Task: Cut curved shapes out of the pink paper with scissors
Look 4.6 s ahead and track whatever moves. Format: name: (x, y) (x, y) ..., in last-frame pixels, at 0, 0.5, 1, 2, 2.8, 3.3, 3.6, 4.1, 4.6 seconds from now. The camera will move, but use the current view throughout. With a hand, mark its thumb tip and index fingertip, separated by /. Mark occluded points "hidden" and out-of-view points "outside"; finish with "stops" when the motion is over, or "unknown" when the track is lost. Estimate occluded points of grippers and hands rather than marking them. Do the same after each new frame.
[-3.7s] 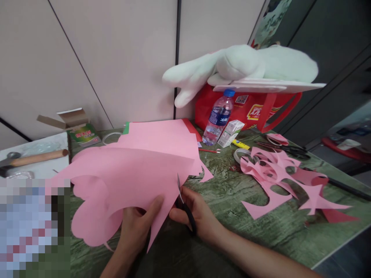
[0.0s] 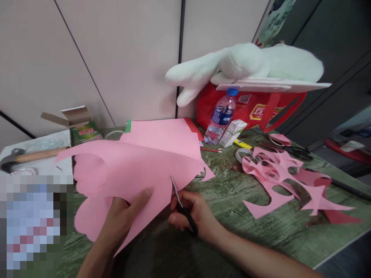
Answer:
black-handled scissors: (181, 206) (181, 207) (181, 207) (181, 208) (186, 200) (181, 204) (178, 205) (181, 199) (182, 199)
pink paper sheet with curved cutouts: (141, 173) (143, 171) (144, 171) (146, 172) (162, 181) (161, 180) (155, 178) (161, 180) (159, 182)
left hand: (152, 186)/(148, 186) (155, 190)/(154, 195) (155, 191)/(153, 191) (154, 193)/(154, 201) (133, 182)/(152, 194) (162, 187)/(169, 195) (156, 184)/(166, 191) (162, 191)/(163, 209) (163, 194)/(164, 206)
right hand: (164, 224)/(173, 212) (163, 228)/(171, 210) (165, 223)/(168, 208) (164, 229)/(174, 216) (168, 209)/(176, 210) (166, 211)/(171, 207) (169, 207)/(168, 213) (168, 207)/(170, 210) (171, 208)/(170, 207)

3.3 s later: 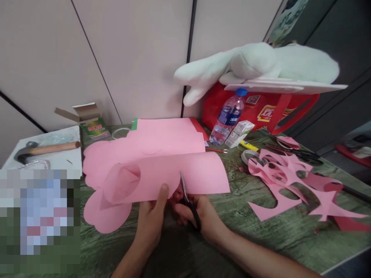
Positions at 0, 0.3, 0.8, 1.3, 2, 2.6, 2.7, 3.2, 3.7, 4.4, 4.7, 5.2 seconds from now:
left hand: (169, 183)/(175, 191) (163, 180)/(171, 187) (169, 187)/(169, 204) (169, 190)/(170, 202) (170, 191)/(171, 213) (170, 191)/(170, 214) (169, 191)/(169, 214) (169, 190)/(168, 215) (167, 189)/(165, 211) (164, 186)/(162, 191) (170, 192)/(166, 194) (171, 193)/(166, 191)
right hand: (173, 206)/(176, 203) (176, 203)/(174, 209) (176, 202)/(177, 206) (179, 203)/(177, 203) (178, 204)/(177, 207) (176, 203)/(179, 207) (176, 203)/(180, 207) (177, 202)/(183, 207) (177, 202)/(183, 208) (175, 207)/(181, 212) (173, 216)/(177, 210) (177, 213)/(178, 207)

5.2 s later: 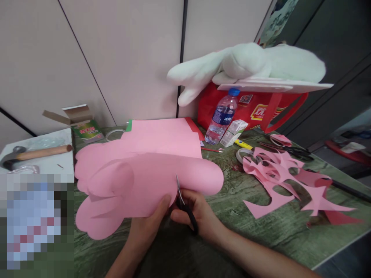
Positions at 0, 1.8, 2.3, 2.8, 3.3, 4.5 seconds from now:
pink paper sheet with curved cutouts: (159, 179) (164, 175) (166, 172) (166, 172) (167, 172) (173, 171)
left hand: (166, 196)/(161, 193) (158, 189)/(156, 190) (163, 192)/(159, 189) (162, 192)/(157, 189) stops
right hand: (171, 217)/(173, 210) (167, 220)/(176, 217) (171, 224)/(174, 209) (169, 225)/(172, 210) (169, 219)/(173, 211) (169, 214)/(177, 214)

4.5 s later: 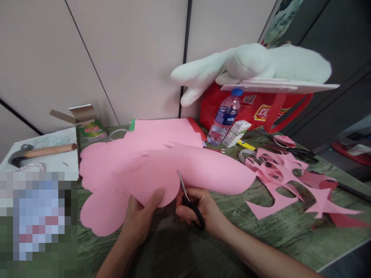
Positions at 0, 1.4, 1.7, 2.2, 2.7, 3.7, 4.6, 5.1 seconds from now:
pink paper sheet with curved cutouts: (176, 170) (171, 170) (172, 170) (171, 170) (170, 170) (167, 175) stops
left hand: (162, 190)/(160, 190) (168, 193)/(160, 190) (167, 192)/(160, 186) (165, 192)/(158, 187) (164, 188)/(154, 182) (170, 193)/(159, 190) (166, 193)/(157, 180) (164, 190)/(160, 184)
right hand: (172, 212)/(180, 212) (174, 226)/(180, 210) (172, 224)/(181, 211) (171, 221)/(181, 213) (168, 222)/(179, 215) (173, 224)/(182, 209) (170, 218)/(180, 211) (170, 217)/(180, 212)

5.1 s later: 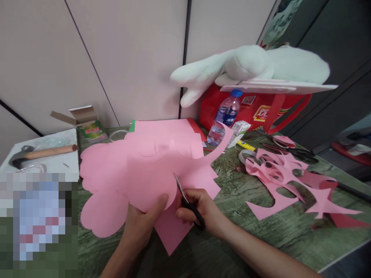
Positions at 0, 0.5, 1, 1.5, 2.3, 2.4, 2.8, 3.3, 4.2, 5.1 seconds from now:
left hand: (164, 191)/(160, 185) (169, 190)/(165, 209) (172, 194)/(165, 189) (173, 195)/(167, 192) (171, 194)/(164, 187) (170, 194)/(164, 190) (167, 194)/(161, 193) (166, 194)/(162, 190) (171, 193)/(166, 203) (173, 196)/(165, 184)

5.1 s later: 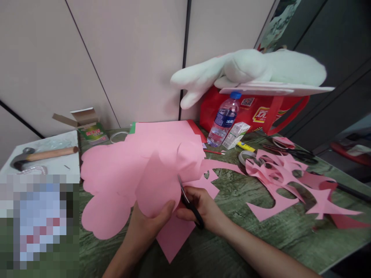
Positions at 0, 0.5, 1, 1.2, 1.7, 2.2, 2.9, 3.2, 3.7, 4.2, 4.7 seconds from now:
left hand: (174, 197)/(166, 186) (173, 197)/(165, 184) (170, 198)/(166, 193) (169, 196)/(166, 193) (165, 194)/(160, 203) (171, 194)/(166, 219) (175, 198)/(172, 196) (175, 198)/(169, 215) (174, 199)/(167, 215) (171, 198)/(163, 215) (167, 194)/(161, 216)
right hand: (174, 221)/(185, 208) (174, 221)/(184, 208) (174, 220)/(183, 210) (174, 219)/(184, 211) (172, 218)/(183, 211) (173, 218)/(182, 212) (176, 220)/(183, 205) (176, 214)/(181, 205) stops

